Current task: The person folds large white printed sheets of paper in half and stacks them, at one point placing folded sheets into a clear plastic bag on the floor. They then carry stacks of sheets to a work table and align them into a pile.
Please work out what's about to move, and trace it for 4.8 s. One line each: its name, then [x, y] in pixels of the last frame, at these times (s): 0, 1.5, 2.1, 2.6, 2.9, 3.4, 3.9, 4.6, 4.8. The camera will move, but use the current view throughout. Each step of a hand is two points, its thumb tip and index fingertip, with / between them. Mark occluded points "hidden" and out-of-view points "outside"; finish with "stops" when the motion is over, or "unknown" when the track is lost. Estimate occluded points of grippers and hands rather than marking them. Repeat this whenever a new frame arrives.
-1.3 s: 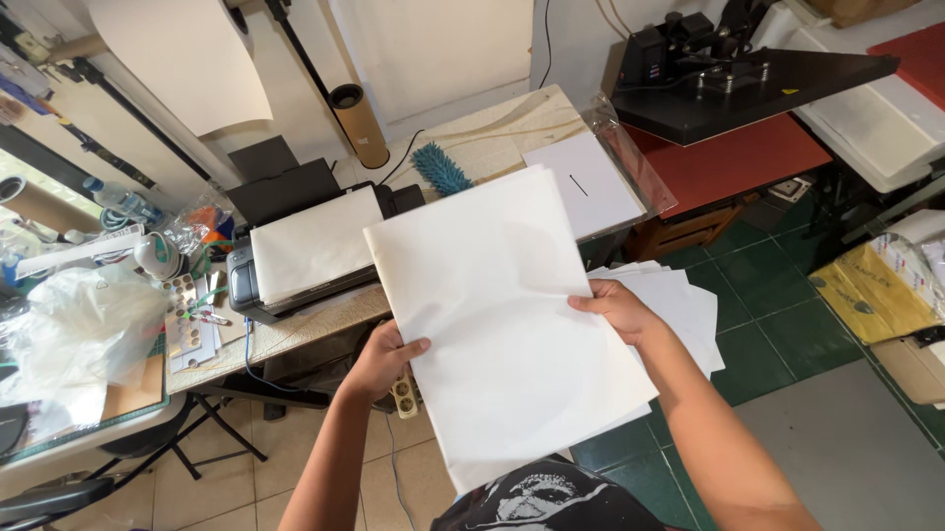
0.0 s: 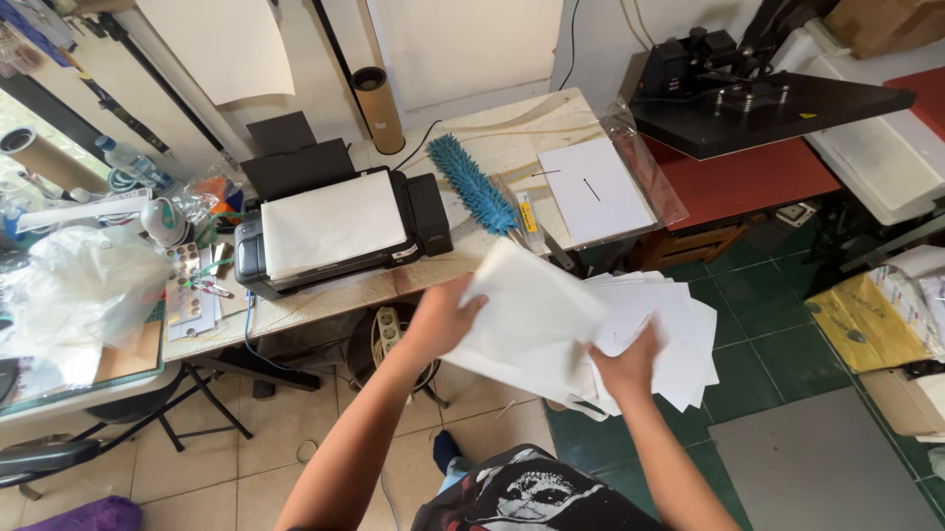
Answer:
folded off-white paper sheets: [524, 324] [535, 388] [544, 345] [530, 339] [491, 308] [422, 341] [347, 251] [342, 239] [340, 240]
left hand: [487, 307]/[484, 290] [556, 329]/[546, 303] [565, 317]/[563, 293] [510, 278]/[517, 268] [436, 239]/[440, 234] [397, 306]/[407, 291] [259, 230]/[266, 242] [298, 234]/[288, 229] [337, 241]/[321, 220]
right hand: [591, 337]/[631, 305] [586, 316]/[600, 320] [570, 308]/[569, 300] [586, 309]/[583, 296] [577, 262]/[572, 255] [458, 315]/[453, 305] [420, 200]/[419, 203] [381, 229]/[384, 198] [352, 239]/[348, 213]

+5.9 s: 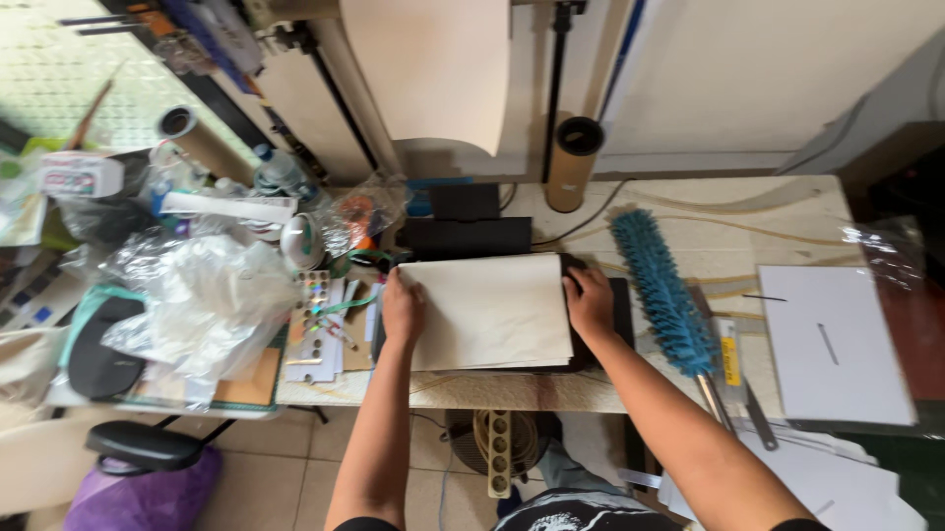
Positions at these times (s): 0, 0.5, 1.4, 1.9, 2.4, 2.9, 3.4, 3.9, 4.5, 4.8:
left hand: [417, 284]/[396, 265] [446, 300]/[427, 278] outside outside outside/[781, 523] outside outside outside outside outside
right hand: [564, 277]/[571, 263] [665, 404]/[674, 391] outside outside outside outside/[912, 527] outside outside outside outside

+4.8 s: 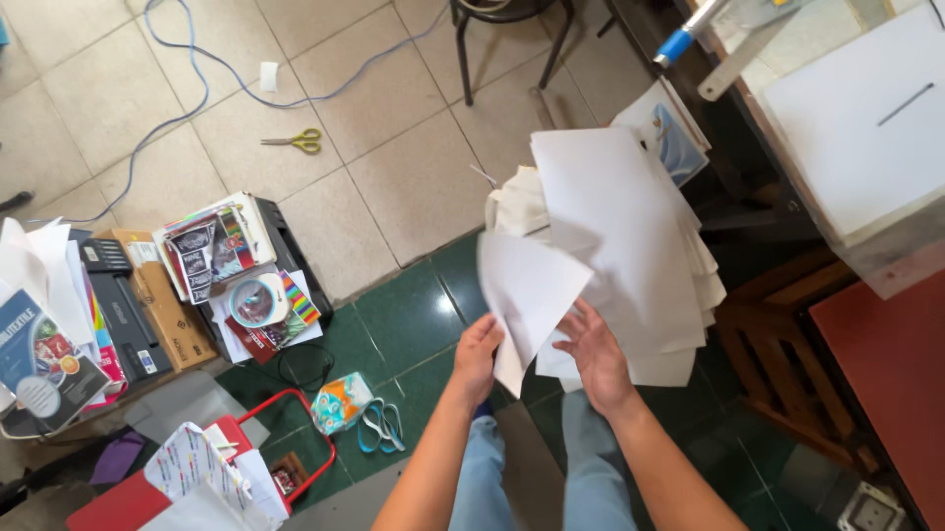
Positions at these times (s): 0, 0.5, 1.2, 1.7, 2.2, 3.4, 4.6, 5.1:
small off-white paper sheet: [529, 295] [843, 185] [846, 78] stops
long thin white paper sheet: [569, 332] [569, 332] [592, 305] [635, 290] outside [908, 132] stops
stack of white paper sheets: [620, 229] [620, 229] [620, 229] [620, 229] [620, 229] [598, 233] [666, 240] [648, 295]
left hand: [506, 329]/[518, 319] [554, 326]/[516, 319] [535, 317]/[528, 317] [601, 343]/[610, 340] [615, 315]/[566, 301] [584, 277]/[549, 268] [589, 290]/[583, 281] [582, 301]/[572, 289]
right hand: [574, 330]/[560, 311] [875, 193]/[890, 186] [595, 323]/[624, 300] [651, 328]/[690, 265] outside [633, 262]/[678, 225] [678, 275]/[687, 271] [686, 301]/[708, 289]

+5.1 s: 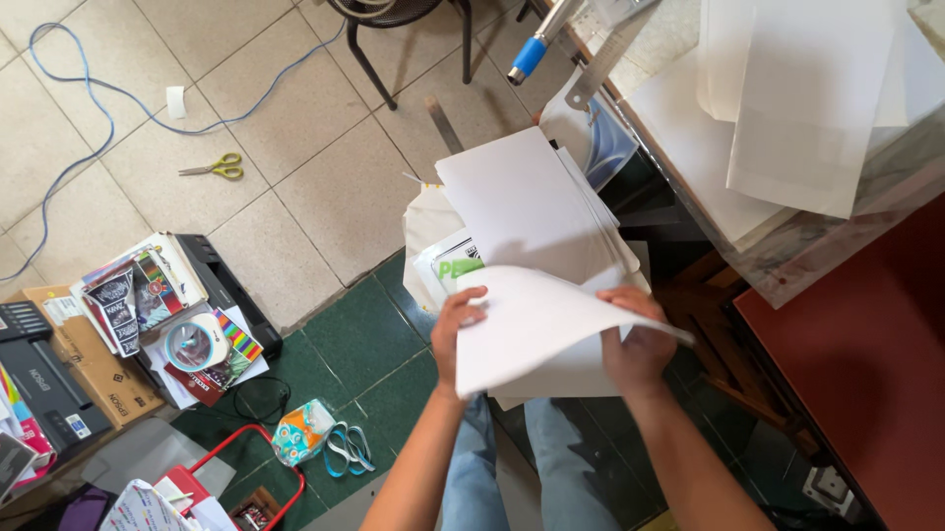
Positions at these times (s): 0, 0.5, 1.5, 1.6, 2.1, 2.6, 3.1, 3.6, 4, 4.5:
stack of white paper sheets: [546, 317] [597, 311] [647, 372] [650, 369] [507, 255] [511, 254] [510, 254] [539, 238] [590, 271] outside
left hand: [494, 323]/[479, 312] [495, 319]/[479, 292] [452, 274]/[433, 272] [441, 283]/[421, 277] [457, 268]/[430, 268] [501, 277]/[457, 266] [493, 263]/[455, 256] [495, 302]/[489, 281] [513, 311]/[500, 257] [775, 97]/[756, 80]
right hand: [597, 312]/[614, 300] [631, 324]/[629, 312] [677, 375]/[663, 370] [677, 371]/[662, 366] [552, 256]/[568, 227] [544, 265]/[583, 224] [542, 262]/[582, 224] [572, 272]/[575, 240] [645, 306]/[640, 282] outside

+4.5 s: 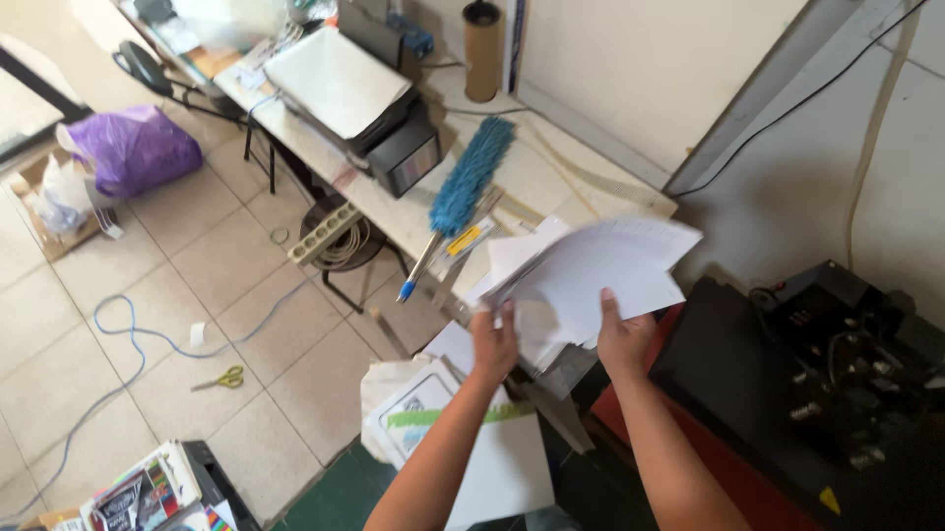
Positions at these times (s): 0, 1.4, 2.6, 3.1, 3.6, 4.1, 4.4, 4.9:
stack of white paper sheets: [583, 280] [575, 322] [549, 299] [543, 318] stops
cream certificate folder with gold lettering: [502, 472] [502, 472] [502, 472] [502, 472] [488, 477] [580, 441] [609, 323] [552, 309]
clear film strips with green and blue lettering: [436, 417] [436, 417] [436, 417] [436, 417] [436, 417] [459, 432] [478, 421] [476, 413]
left hand: [513, 303]/[507, 296] [503, 319]/[492, 310] [513, 335]/[489, 305] [429, 516]/[411, 506] [459, 487]/[435, 481] [434, 468]/[426, 447] [437, 435]/[436, 411] [432, 442]/[431, 432]
right hand: [601, 296]/[607, 284] [603, 275]/[603, 273] [575, 312]/[584, 296] [503, 444]/[501, 429] [534, 476]/[548, 472] [624, 452]/[632, 426] [636, 363]/[638, 351] [555, 373]/[567, 345]

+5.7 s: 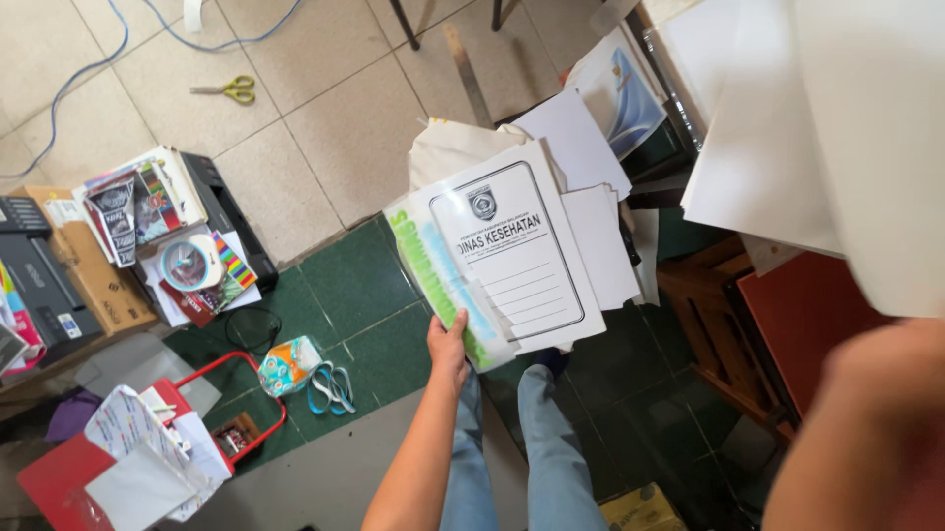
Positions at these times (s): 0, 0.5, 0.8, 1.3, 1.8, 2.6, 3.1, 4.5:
cream certificate folder with gold lettering: [851, 93] [871, 95] [879, 88] stops
clear film strips with green and blue lettering: [443, 283] [432, 265] [483, 287] [605, 296] [619, 299] [613, 368] [627, 384] [627, 328]
white Dinas Kesehatan folder: [512, 254] [512, 254] [512, 254] [514, 255] [459, 230] [881, 18] [734, 102] [768, 123]
thin bunch of white sheets: [605, 248] [605, 248] [605, 248] [605, 248] [605, 248] [605, 248] [605, 248] [559, 287]
left hand: [464, 303]/[460, 296] [468, 305]/[453, 297] [509, 315]/[502, 300] [486, 291]/[452, 289] [403, 286]/[396, 277] outside [843, 236]/[842, 168] [511, 310]/[502, 280]

